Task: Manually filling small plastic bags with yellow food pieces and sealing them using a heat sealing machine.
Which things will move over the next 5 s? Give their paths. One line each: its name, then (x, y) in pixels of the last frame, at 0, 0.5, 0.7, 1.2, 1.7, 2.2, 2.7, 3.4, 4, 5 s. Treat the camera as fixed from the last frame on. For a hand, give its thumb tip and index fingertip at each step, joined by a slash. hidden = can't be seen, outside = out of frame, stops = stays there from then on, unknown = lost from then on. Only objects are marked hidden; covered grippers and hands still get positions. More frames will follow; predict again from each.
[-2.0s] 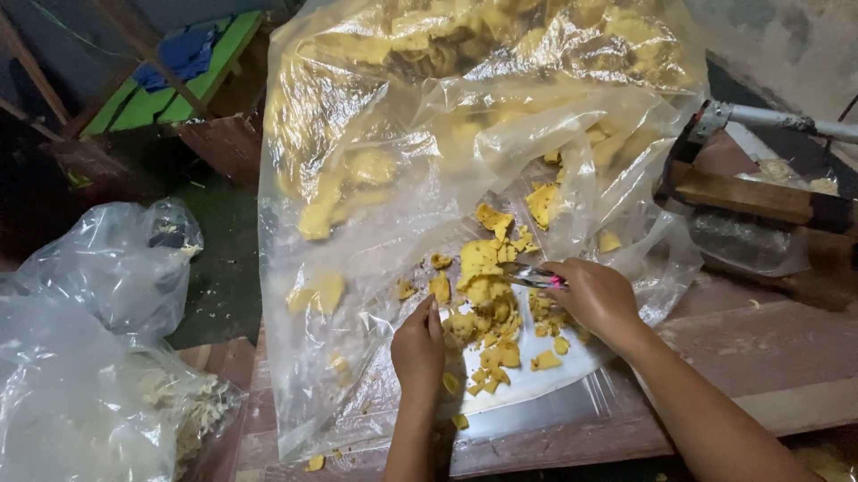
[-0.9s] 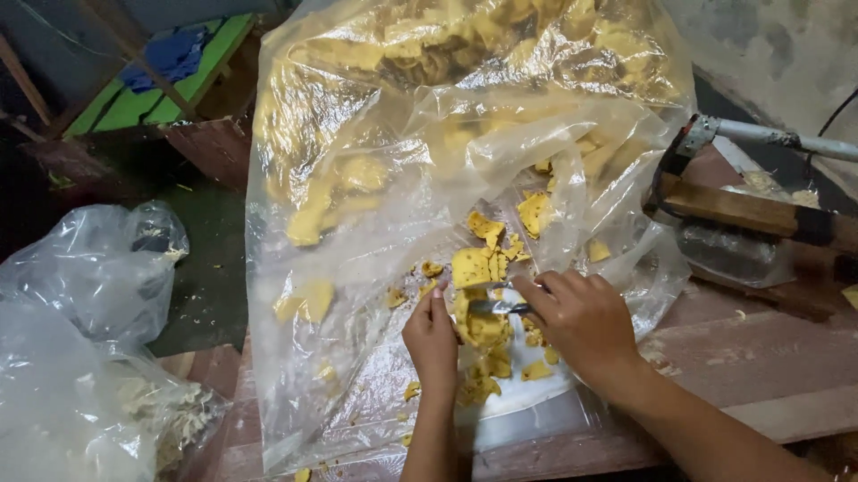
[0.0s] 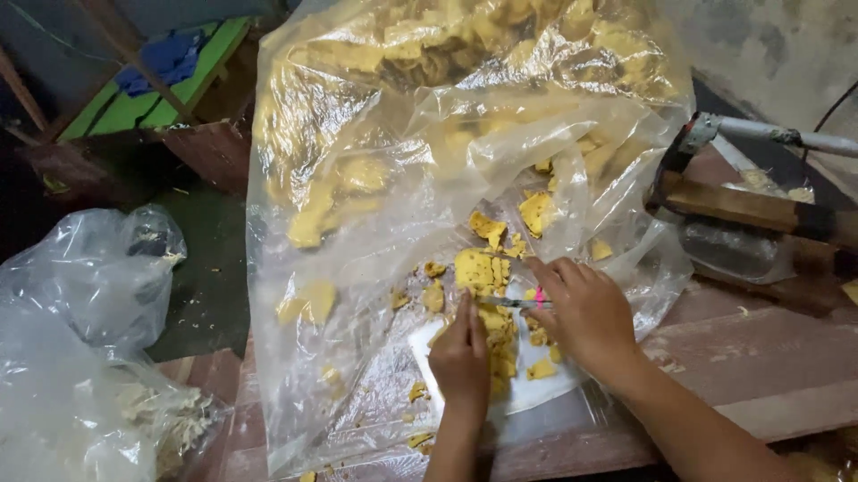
metal tongs with pink band: (528, 287) (533, 311) (522, 321) (520, 253) (529, 301) (517, 322) (526, 237) (538, 340) (534, 335) (491, 310)
small clear plastic bag: (493, 345) (473, 336) (461, 338) (443, 344) (473, 336) (467, 347) (449, 340) (457, 346) (468, 334) (404, 328)
left hand: (474, 316)/(467, 293) (430, 308)/(435, 288) (423, 313)/(425, 292) (393, 314)/(406, 304) (433, 315)/(430, 297) (429, 308)/(434, 292) (413, 312)/(420, 298) (494, 340)/(491, 318) (479, 307)/(485, 290) (397, 312)/(375, 291)
right hand: (530, 309)/(532, 256) (528, 341)/(529, 276) (523, 344)/(514, 295) (520, 245)/(532, 276) (543, 318)/(537, 289) (519, 330)/(506, 302) (538, 234)/(548, 243) (573, 351)/(546, 322) (557, 341)/(547, 318) (498, 321)/(485, 304)

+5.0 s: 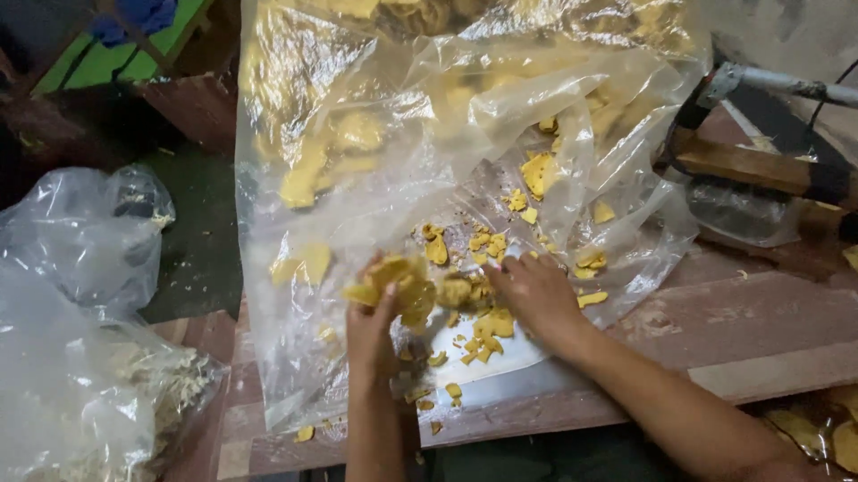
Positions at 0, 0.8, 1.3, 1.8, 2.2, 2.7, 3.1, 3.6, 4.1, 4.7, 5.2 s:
metal tongs with pink band: (493, 277) (525, 208) (514, 228) (537, 293) (537, 227) (583, 234) (598, 300) (628, 300) (660, 301) stops
small clear plastic bag: (405, 295) (481, 295) (477, 293) (390, 314) (451, 305) (486, 289) (499, 290) (687, 309) (769, 266) (773, 248) (799, 188)
left hand: (398, 278)/(374, 257) (491, 288)/(463, 251) (489, 290)/(475, 254) (359, 306)/(348, 279) (439, 310)/(420, 269) (485, 296)/(459, 259) (481, 283)/(470, 246) (628, 262)/(632, 237) (718, 223)/(730, 213) (745, 214)/(754, 193) (761, 116)/(762, 123)
right hand: (500, 288)/(487, 271) (587, 183)/(531, 167) (567, 198)/(510, 188) (540, 312)/(528, 284) (552, 241)/(541, 217) (588, 249)/(563, 197) (597, 339)/(598, 267) (706, 259)/(698, 254) (819, 222)/(810, 212) outside/(846, 219) outside

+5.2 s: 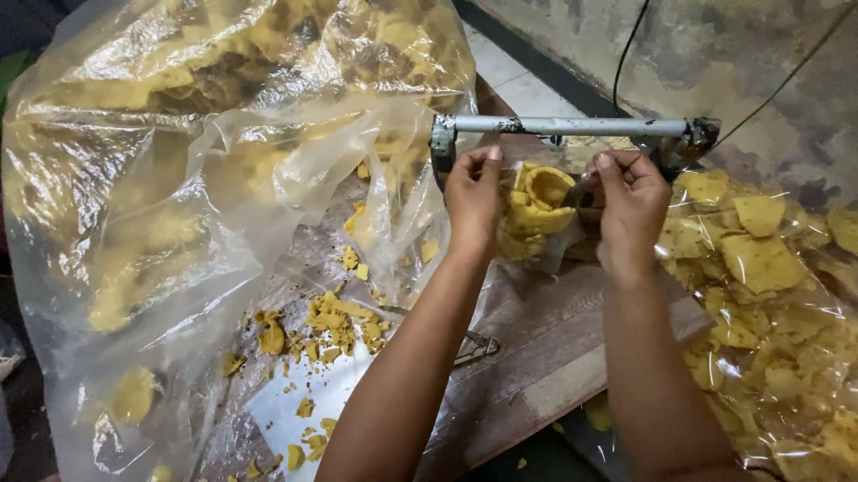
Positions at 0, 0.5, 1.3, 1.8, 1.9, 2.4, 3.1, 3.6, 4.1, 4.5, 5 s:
small clear plastic bag: (539, 209) (533, 205) (547, 210) (548, 208) (548, 209) (545, 203) (544, 204) (532, 280) (462, 354) (441, 411) (411, 433)
left hand: (490, 152)/(498, 155) (484, 142)/(485, 147) (496, 148)/(495, 150) (498, 146)/(496, 150) (497, 148)/(495, 151) (496, 146)/(504, 144) (495, 142)/(503, 141) (504, 234)/(502, 232) (443, 325)/(446, 320) (416, 374)/(424, 368) (407, 407)/(413, 404)
right hand: (603, 158)/(601, 157) (594, 143)/(597, 143) (612, 141)/(615, 144) (618, 139)/(621, 144) (614, 140)/(615, 147) (619, 147)/(624, 147) (611, 144)/(618, 142) (573, 206)/(596, 194) (429, 327)/(440, 309) (417, 398)/(434, 358) (389, 414)/(400, 390)

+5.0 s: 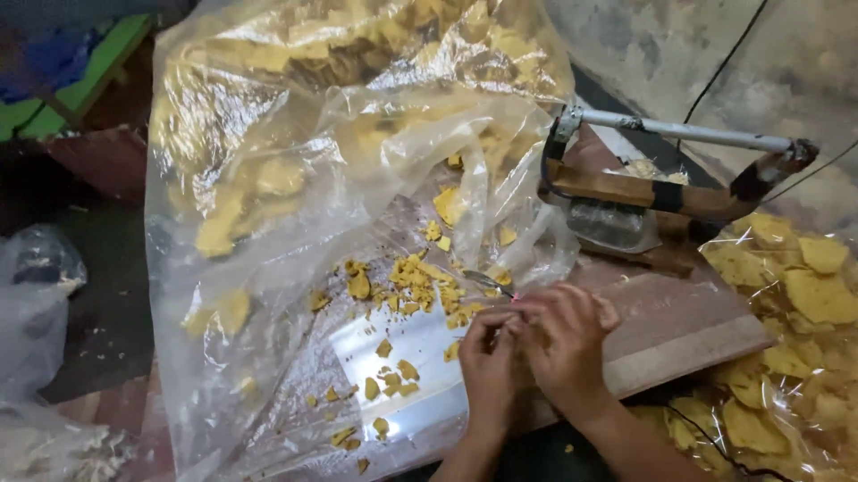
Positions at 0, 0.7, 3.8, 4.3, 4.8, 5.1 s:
left hand: (516, 327)/(520, 325) (471, 329)/(435, 283) unknown
right hand: (510, 321)/(515, 309) (522, 350)/(534, 293) (484, 363)/(477, 358) (480, 376)/(472, 372) (486, 384)/(476, 376) (536, 355)/(520, 325)

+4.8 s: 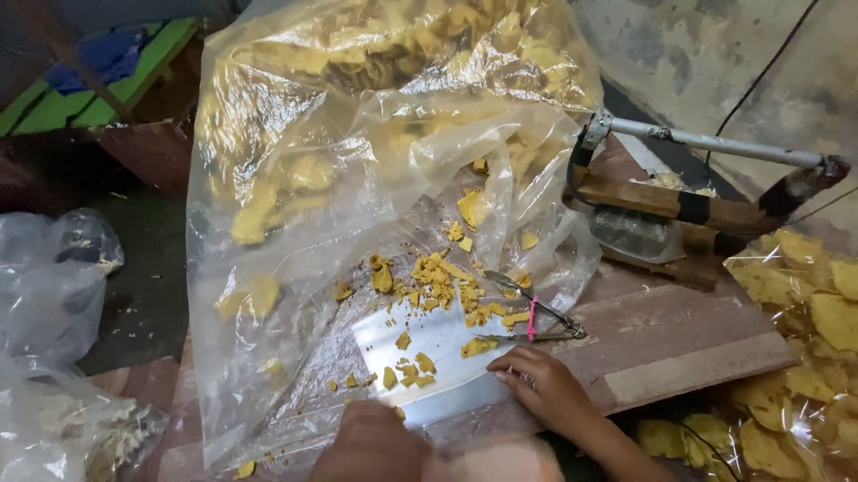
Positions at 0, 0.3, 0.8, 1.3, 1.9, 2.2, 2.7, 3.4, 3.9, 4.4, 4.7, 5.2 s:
metal tongs with pink band: (532, 319) (532, 319) (532, 319) (532, 319) (532, 319) (532, 319) (532, 319) (532, 319) (550, 334) (543, 332) (546, 335) (514, 344)
peach oval disc: hidden (527, 336) (634, 281) (630, 296) stops
small clear plastic bag: hidden hidden (514, 368) (488, 374) (487, 383) (486, 377) (467, 348) (477, 357) (407, 359) (432, 340) (430, 329) (391, 305)
left hand: (438, 457)/(441, 449) (517, 351)/(512, 340) (494, 370)/(491, 348) (479, 377)/(478, 365) (470, 382)/(472, 378) (472, 384)/(469, 363) (409, 343)/(418, 359) (483, 374)/(463, 348) (394, 362)/(389, 341) (414, 314)/(415, 309) (411, 306)/(413, 304) (373, 278)/(382, 272)
right hand: (504, 377)/(494, 368) (558, 351)/(543, 321) (551, 329)/(552, 306) (502, 390)/(492, 353) (495, 376)/(491, 366) (493, 354)/(498, 355) (528, 308)/(523, 306) (495, 357)/(497, 347) (515, 379)/(532, 309) (505, 381)/(534, 313) (520, 384)/(533, 312) (503, 357)/(516, 299)

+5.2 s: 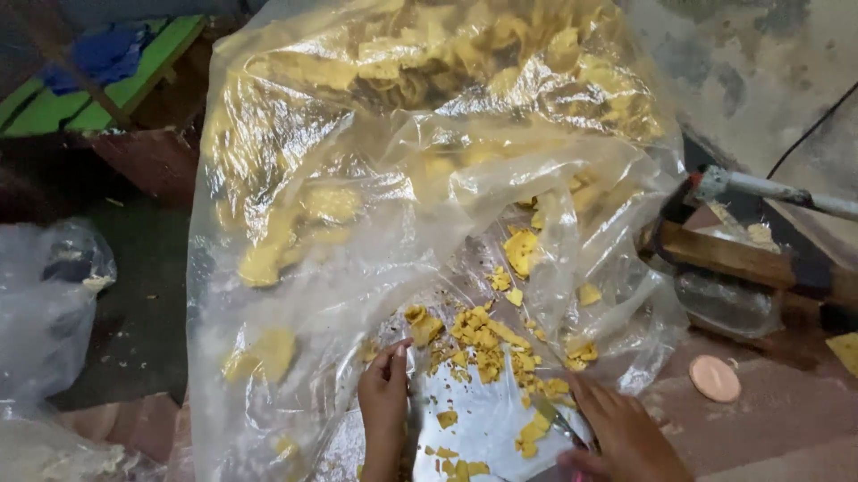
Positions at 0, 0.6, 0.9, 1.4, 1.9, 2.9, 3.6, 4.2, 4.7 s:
metal tongs with pink band: (574, 439) (566, 432) (553, 424) (525, 356) (426, 298) hidden (475, 297) (513, 323) (520, 401)
small clear plastic bag: (424, 388) (399, 381) (402, 378) (388, 377) (390, 361) (426, 369) (426, 380) (433, 387) (447, 400)
left hand: (401, 353)/(411, 343) (367, 349)/(360, 336) (373, 362)/(362, 338) (362, 363)/(323, 339) (363, 359)/(315, 338) (407, 365)/(410, 344) (406, 371)/(404, 348) (415, 369)/(413, 339) (419, 376)/(413, 341)
right hand: (559, 454)/(570, 374) (562, 458)/(563, 404) (560, 452)/(546, 414) (522, 384)/(514, 313) (428, 304)/(436, 285) (440, 225)/(451, 214) (474, 311)/(473, 258) (519, 345)/(511, 315) (527, 421)/(516, 381)

